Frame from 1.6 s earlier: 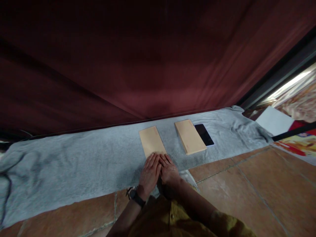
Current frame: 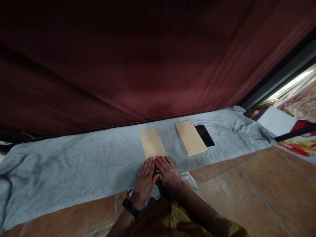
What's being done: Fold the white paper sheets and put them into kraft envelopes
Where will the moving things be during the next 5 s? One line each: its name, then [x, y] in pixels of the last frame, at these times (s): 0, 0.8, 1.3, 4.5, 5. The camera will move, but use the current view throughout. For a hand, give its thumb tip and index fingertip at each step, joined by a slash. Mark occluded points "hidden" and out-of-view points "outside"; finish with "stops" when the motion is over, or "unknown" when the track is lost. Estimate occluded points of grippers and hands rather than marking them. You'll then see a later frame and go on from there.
left hand: [157, 174]/[155, 161] [156, 182]/[154, 167] [155, 179]/[153, 168] [151, 163]/[147, 161] [151, 162]/[146, 161]
right hand: [157, 171]/[154, 161] [170, 169]/[166, 159] [171, 165]/[166, 157] unknown

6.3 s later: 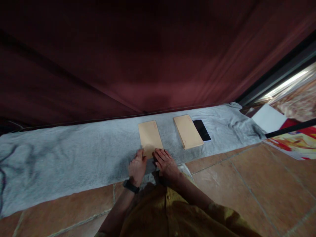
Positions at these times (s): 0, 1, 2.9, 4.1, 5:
left hand: [145, 157]/[144, 153] [147, 162]/[152, 156] [151, 155]/[147, 154] [157, 168]/[157, 159] [157, 170]/[157, 158]
right hand: [156, 163]/[153, 154] [166, 159]/[163, 151] unknown

